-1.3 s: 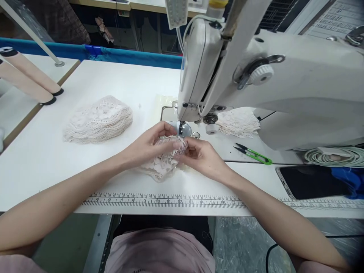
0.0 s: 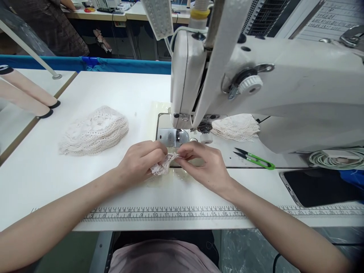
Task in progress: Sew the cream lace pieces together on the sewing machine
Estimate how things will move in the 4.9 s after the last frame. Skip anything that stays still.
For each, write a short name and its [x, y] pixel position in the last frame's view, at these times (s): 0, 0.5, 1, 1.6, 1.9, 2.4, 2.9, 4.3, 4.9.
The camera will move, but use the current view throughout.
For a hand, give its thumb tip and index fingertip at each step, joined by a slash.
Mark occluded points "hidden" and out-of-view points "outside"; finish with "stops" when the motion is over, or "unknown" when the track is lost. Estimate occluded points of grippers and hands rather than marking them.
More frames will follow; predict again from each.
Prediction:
cream lace piece: [163, 164] [165, 169] [165, 171] [159, 157] [165, 153] [165, 150] [164, 149] [165, 163] [158, 172]
left hand: [166, 156]/[160, 166] [165, 160]/[168, 165] [167, 166]/[177, 167] [171, 161]/[180, 155] [177, 163]/[181, 151] [176, 160]/[181, 148] [175, 161]/[179, 150] [174, 158]/[175, 146] [169, 159]/[180, 160]
right hand: [178, 159]/[176, 156] [185, 166]/[177, 171] [182, 172]/[180, 179] [181, 147]/[181, 151] [187, 145]/[181, 143] [191, 150]/[181, 145] [190, 149]/[178, 144] [182, 152]/[180, 156] [180, 169]/[178, 173]

